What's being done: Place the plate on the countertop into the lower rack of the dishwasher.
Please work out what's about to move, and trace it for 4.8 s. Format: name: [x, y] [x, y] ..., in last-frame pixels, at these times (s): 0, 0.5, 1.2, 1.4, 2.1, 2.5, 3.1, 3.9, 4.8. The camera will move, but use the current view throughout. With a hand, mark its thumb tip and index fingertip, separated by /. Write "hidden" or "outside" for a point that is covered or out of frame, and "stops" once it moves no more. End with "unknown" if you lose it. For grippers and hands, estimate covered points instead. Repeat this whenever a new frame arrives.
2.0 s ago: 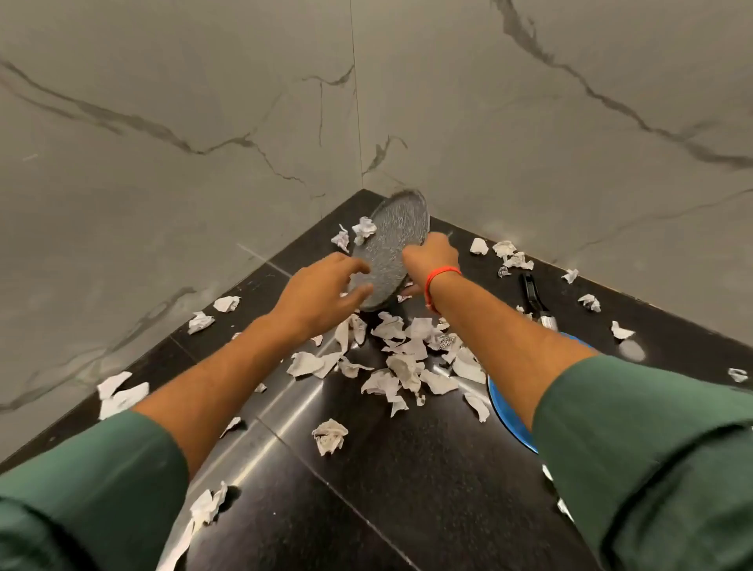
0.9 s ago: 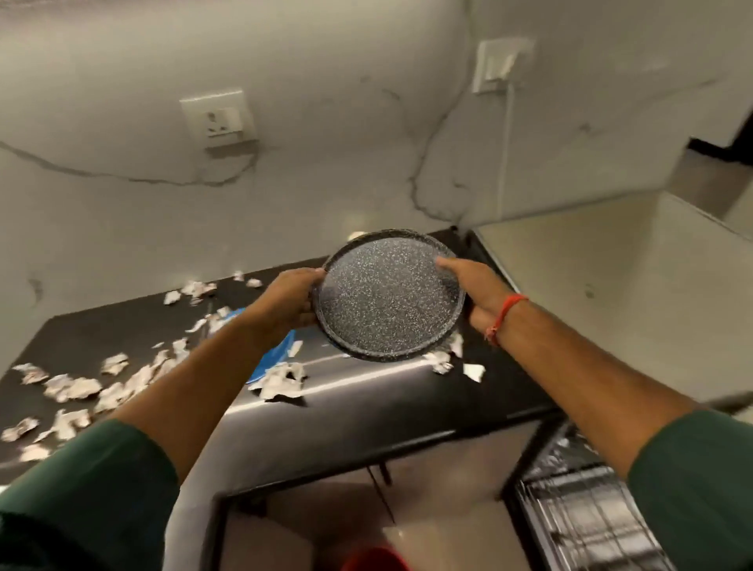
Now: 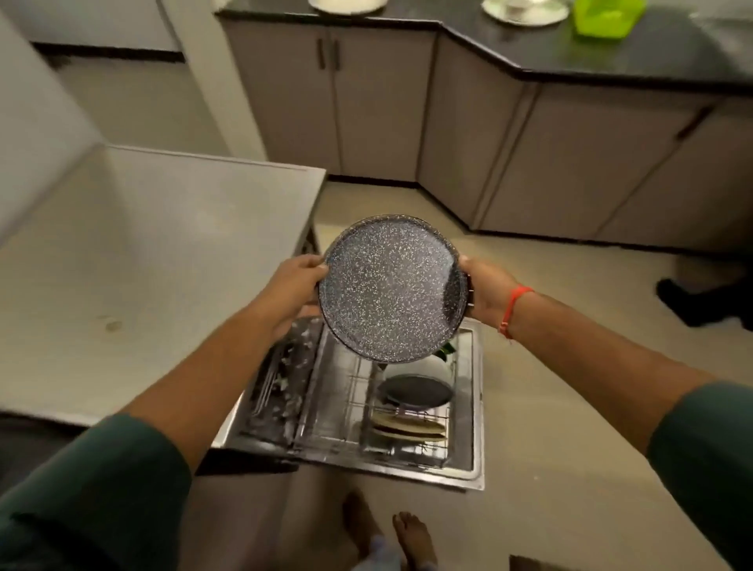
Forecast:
gray speckled plate: [392, 288] [447, 261] [447, 261] [440, 280] [426, 316] [424, 315] [426, 329] [425, 318] [432, 319]
left hand: [327, 270]/[338, 267] [396, 237]/[406, 232] [415, 235]/[418, 229] [410, 254]/[412, 247] [398, 298]/[400, 294] [395, 299]/[397, 294] [402, 311]/[402, 308] [405, 315]/[397, 306] [410, 302]/[384, 290]
right hand: [455, 266]/[444, 271] [512, 252]/[501, 256] [495, 245]/[492, 246] [481, 263]/[480, 263] [457, 305]/[457, 303] [454, 306]/[453, 305] [454, 317]/[454, 315] [440, 314]/[450, 306] [426, 297]/[430, 275]

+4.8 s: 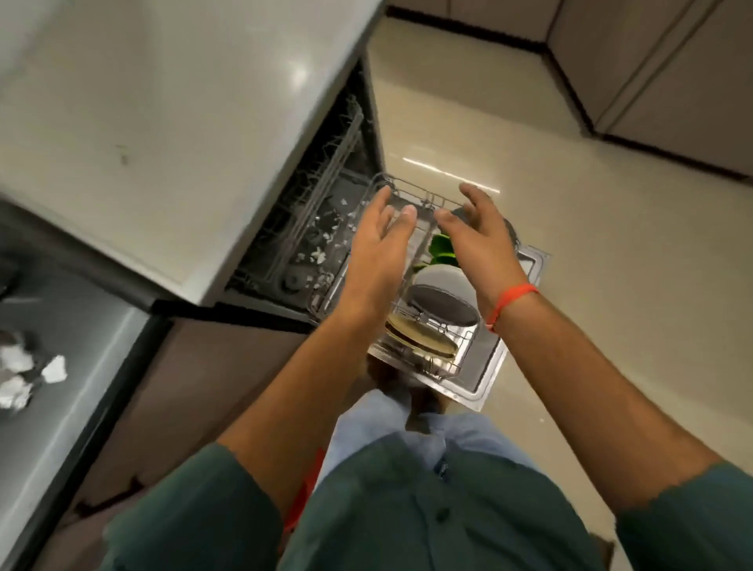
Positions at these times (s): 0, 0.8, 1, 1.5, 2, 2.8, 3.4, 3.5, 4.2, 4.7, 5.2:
blue frying pan: hidden outside outside outside outside outside outside outside outside [111, 364] [332, 312]
left hand: [409, 210]/[388, 185] outside outside outside outside outside outside outside outside outside [286, 282]/[293, 277]
right hand: [437, 208]/[459, 178] outside outside outside outside outside outside outside outside [109, 260]/[126, 275] [359, 225]/[358, 245]

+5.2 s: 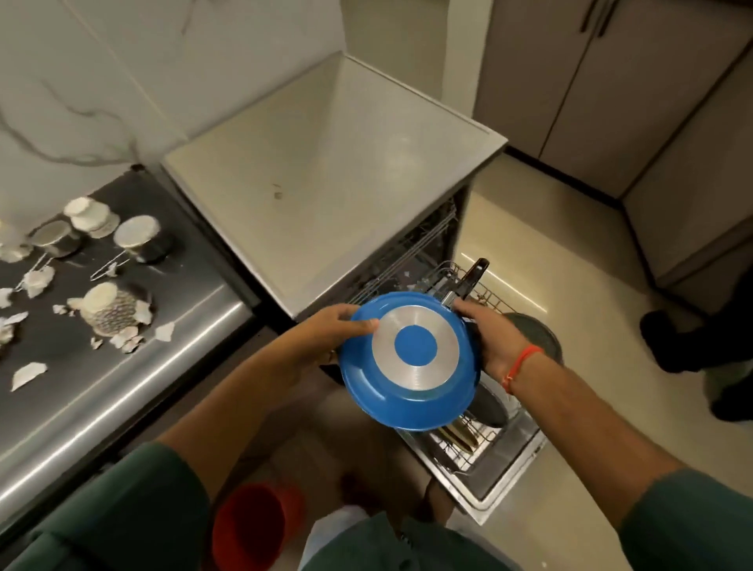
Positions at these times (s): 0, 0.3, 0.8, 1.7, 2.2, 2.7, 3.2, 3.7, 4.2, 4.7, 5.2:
blue frying pan: [409, 360] [431, 363] [437, 361] [420, 339] [425, 348] stops
left hand: [388, 323]/[384, 322] [417, 317]/[409, 318] [422, 319]/[427, 337] [418, 331]/[412, 331] [428, 342]/[420, 337] [433, 346]/[424, 337] [438, 348]/[431, 339] [454, 361]/[445, 351] [489, 403]/[476, 394] [493, 420]/[477, 411] [480, 411]/[464, 409]
right hand: [451, 300]/[445, 315] [481, 311]/[475, 322] [473, 329]/[472, 327] [438, 332]/[434, 325] [445, 339]/[445, 335] [444, 336]/[455, 340] [452, 342]/[464, 346] [488, 357]/[504, 359] [537, 406]/[548, 401] [533, 395]/[538, 391] [537, 389]/[537, 385]

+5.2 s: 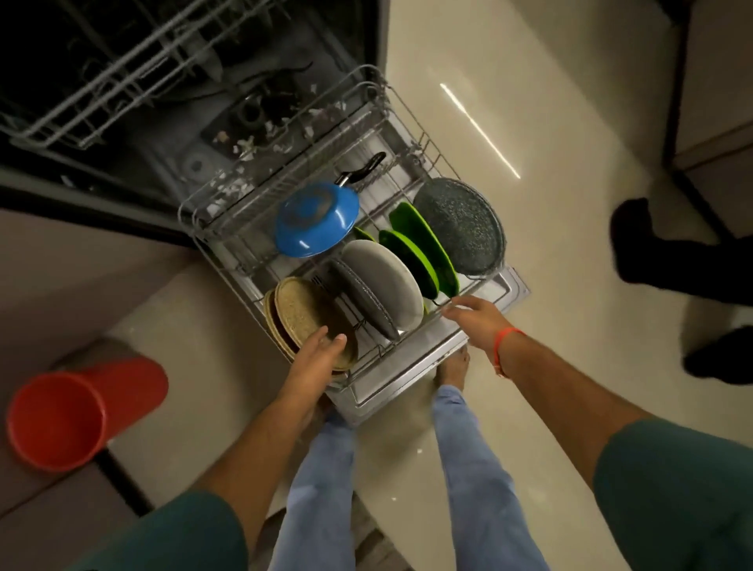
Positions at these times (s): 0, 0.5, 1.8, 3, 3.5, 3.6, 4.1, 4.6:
lower dishwasher rack: [344, 230] [344, 230] [339, 229] [243, 86] [232, 74] [232, 73] [208, 74] [208, 74]
left hand: [344, 336]/[330, 324] [369, 357]/[368, 357] [373, 355]/[375, 351] [263, 208]/[268, 206] [240, 165]/[242, 162] [237, 160]/[240, 158] [248, 145]/[249, 144] [155, 63]/[172, 63]
right hand: [442, 311]/[449, 300] [464, 292]/[468, 283] [441, 296]/[441, 295] [337, 149]/[329, 149] unknown

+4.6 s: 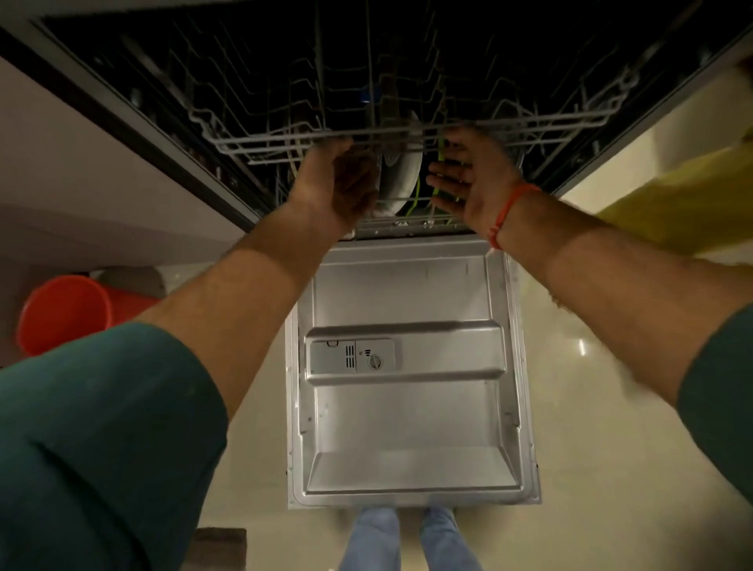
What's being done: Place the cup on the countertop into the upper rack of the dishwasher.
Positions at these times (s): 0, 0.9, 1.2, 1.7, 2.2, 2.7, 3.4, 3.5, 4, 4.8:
upper dishwasher rack: [394, 88] [406, 156] [410, 183] [411, 188] [417, 215] [418, 241] [422, 276] [421, 275] [406, 243] [406, 243]
left hand: [354, 148]/[367, 157] [346, 295]/[369, 291] [360, 346]/[379, 338] [363, 345]/[377, 341] [371, 412]/[387, 411] [378, 455]/[390, 459] [384, 540]/[407, 541] [378, 549]/[407, 563] outside unknown
right hand: [442, 137]/[431, 154] [465, 286]/[455, 293] [481, 344]/[470, 338] [482, 315]/[467, 320] [489, 381]/[477, 385] [491, 441]/[467, 434] [503, 516]/[484, 515] [501, 515]/[488, 512] [507, 550]/[504, 519] unknown

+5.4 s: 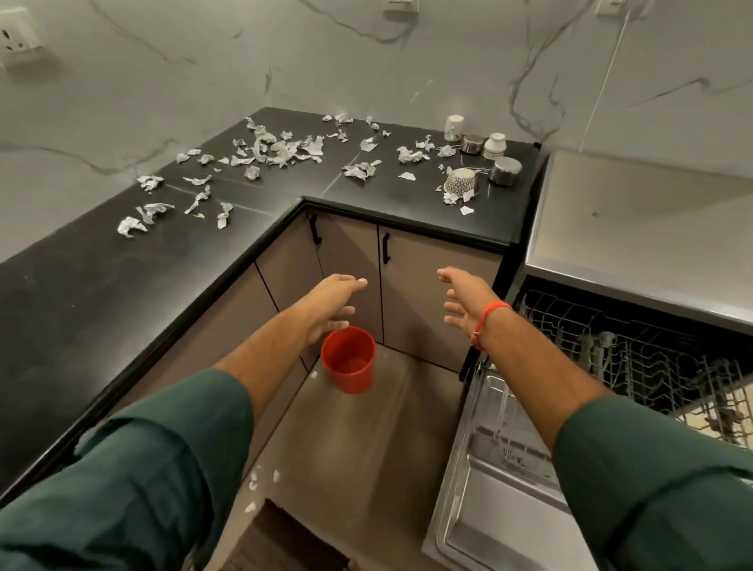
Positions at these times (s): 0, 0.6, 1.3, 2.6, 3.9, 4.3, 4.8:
patterned ceramic cup: [460, 182] [460, 182] [460, 182] [483, 162] [638, 389] [692, 451] [688, 468]
left hand: [364, 280]/[358, 278] [389, 208]/[386, 210] [453, 154]/[446, 156] [469, 172]/[486, 155] [622, 361]/[645, 374] [699, 429]/[687, 435] [719, 467]/[703, 472]
right hand: [438, 275]/[440, 277] [445, 213]/[450, 220] [489, 165]/[488, 172] [502, 169]/[503, 168] [611, 369]/[664, 410] [662, 428]/[715, 478] [669, 457]/[694, 487]

